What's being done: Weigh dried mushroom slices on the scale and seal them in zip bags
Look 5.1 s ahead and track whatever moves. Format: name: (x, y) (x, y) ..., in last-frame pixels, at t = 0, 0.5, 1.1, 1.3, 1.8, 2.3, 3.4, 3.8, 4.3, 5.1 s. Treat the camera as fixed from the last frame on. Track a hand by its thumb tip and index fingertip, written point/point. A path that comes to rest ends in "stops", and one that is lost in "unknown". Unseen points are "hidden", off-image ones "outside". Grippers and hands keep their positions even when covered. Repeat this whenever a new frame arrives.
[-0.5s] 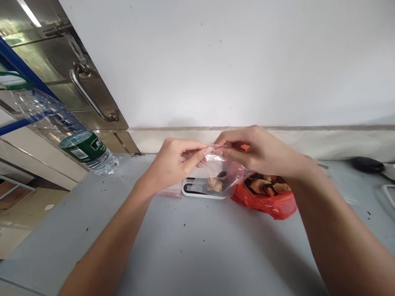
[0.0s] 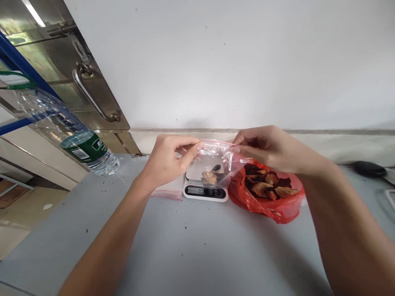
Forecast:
clear zip bag with mushroom slices: (215, 163) (212, 166) (353, 143) (342, 171) (327, 186) (343, 193) stops
handful of dried mushroom slices: hidden hidden hidden hidden hidden hidden hidden (266, 170) (277, 162) (220, 153)
left hand: (200, 144)/(206, 152) (217, 146)/(219, 151) (269, 173)/(271, 174) (286, 205)/(287, 200) (283, 205)/(280, 200) (262, 200)/(252, 206) (252, 195)/(245, 197) (249, 193)/(244, 195) (246, 192)/(240, 193) (195, 159)/(194, 155)
right hand: (229, 150)/(238, 159) (217, 171)/(216, 171) (364, 144)/(337, 138) (359, 175)/(326, 161) (303, 172)/(291, 161) unknown

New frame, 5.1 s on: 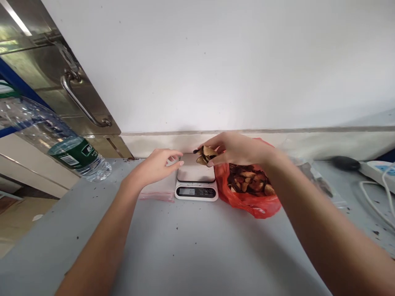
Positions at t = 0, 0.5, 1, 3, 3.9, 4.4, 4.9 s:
handful of dried mushroom slices: (205, 155) (191, 164) (192, 166) stops
left hand: (185, 161)/(184, 157) (189, 173)/(195, 159) (190, 173)/(193, 165) (161, 189)/(162, 192) (171, 185)/(176, 183) (181, 188)/(184, 184) (180, 189)/(185, 184)
right hand: (210, 164)/(208, 164) (203, 168)/(194, 175) (207, 167)/(191, 159) (246, 175)/(243, 175) (226, 172)/(222, 166) (253, 184)/(248, 183) (249, 176)/(250, 173)

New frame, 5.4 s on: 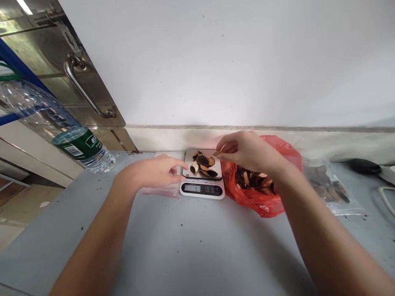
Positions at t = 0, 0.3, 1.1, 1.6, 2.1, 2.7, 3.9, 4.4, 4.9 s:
clear zip bag with red seal: hidden hidden (162, 175) (167, 165) (185, 152) (169, 153) (182, 165) (186, 158) (171, 152)
handful of dried mushroom slices: (203, 165) (203, 165) (203, 165) (203, 165) (203, 165) (203, 165) (203, 158) (194, 152) hidden
left hand: (182, 181)/(187, 174) (181, 182)/(186, 176) (156, 175)/(156, 175) (174, 152)/(163, 147) (199, 153)/(191, 137) (180, 169)/(174, 141) (194, 185)/(189, 165) (205, 174)/(197, 148) (184, 164)/(178, 142)
right hand: (218, 157)/(221, 158) (213, 159)/(216, 166) (217, 154)/(220, 160) (198, 164)/(179, 155) (198, 156)/(188, 145) (194, 159)/(195, 146) (214, 165)/(210, 161) (195, 164)/(185, 145) (192, 171)/(185, 158)

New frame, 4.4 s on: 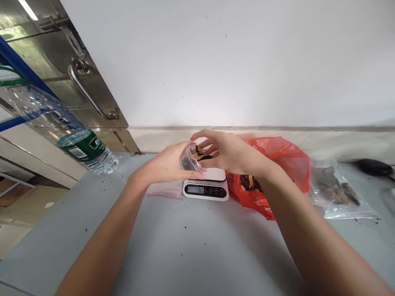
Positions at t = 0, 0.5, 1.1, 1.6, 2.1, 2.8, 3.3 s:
clear zip bag with red seal: (189, 160) (173, 154) (187, 164) (185, 168) (206, 167) (211, 172) (211, 175)
handful of dried mushroom slices: (197, 154) hidden hidden (185, 189) (204, 187) (210, 186) (211, 193)
left hand: (208, 176)/(200, 150) (187, 165)/(181, 144) (200, 178)/(196, 156) (188, 145)/(206, 132) (206, 153)/(202, 155) (200, 148)/(196, 161) (208, 152)/(203, 163)
right hand: (199, 166)/(188, 146) (195, 173)/(187, 159) (206, 156)/(199, 157) (206, 162)/(204, 151) (230, 150)/(244, 146) (234, 160)/(248, 164) (219, 157)/(229, 163)

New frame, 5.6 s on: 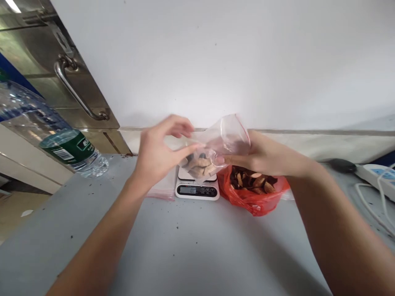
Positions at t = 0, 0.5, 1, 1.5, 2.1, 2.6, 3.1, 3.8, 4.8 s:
clear zip bag with red seal: (215, 151) (350, 136) (315, 177) (302, 166) stops
handful of dried mushroom slices: (201, 165) (326, 133) (312, 147) (298, 161) stops
left hand: (201, 147)/(194, 135) (251, 181)/(254, 182) (264, 177)/(267, 180) (228, 175)/(222, 185) (222, 176)/(216, 185) (218, 184)/(219, 196) (220, 186)/(218, 196) (220, 186)/(216, 195) (177, 174)/(178, 167)
right hand: (213, 163)/(204, 154) (342, 147)/(323, 131) (282, 168)/(272, 155) (262, 178)/(249, 177) (245, 186)/(226, 169) (250, 171)/(234, 167) (257, 184)/(239, 171) unknown

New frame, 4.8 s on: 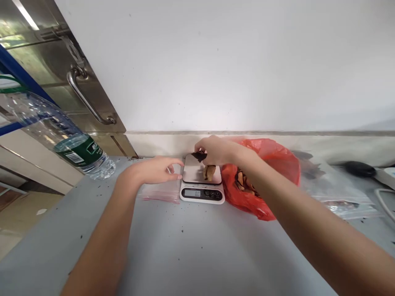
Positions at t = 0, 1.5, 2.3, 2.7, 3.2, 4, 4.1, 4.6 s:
handful of dark and tan mushroom slices: (204, 163) (207, 170) (204, 168) stops
small dried mushroom slice: hidden hidden hidden hidden (182, 162) (190, 150) (206, 151) hidden
left hand: (182, 176)/(182, 169) (169, 197)/(168, 184) (183, 164)/(199, 159) (182, 165)/(189, 169) (179, 165)/(185, 168) (188, 147)/(182, 148) (203, 147)/(192, 145) (187, 160)/(188, 161)
right hand: (210, 166)/(198, 163) (245, 174)/(236, 172) (217, 176)/(204, 175) (211, 173)/(203, 167) (211, 163)/(205, 157) (207, 155)/(204, 149) (204, 155)/(202, 148) (259, 166)/(268, 170)

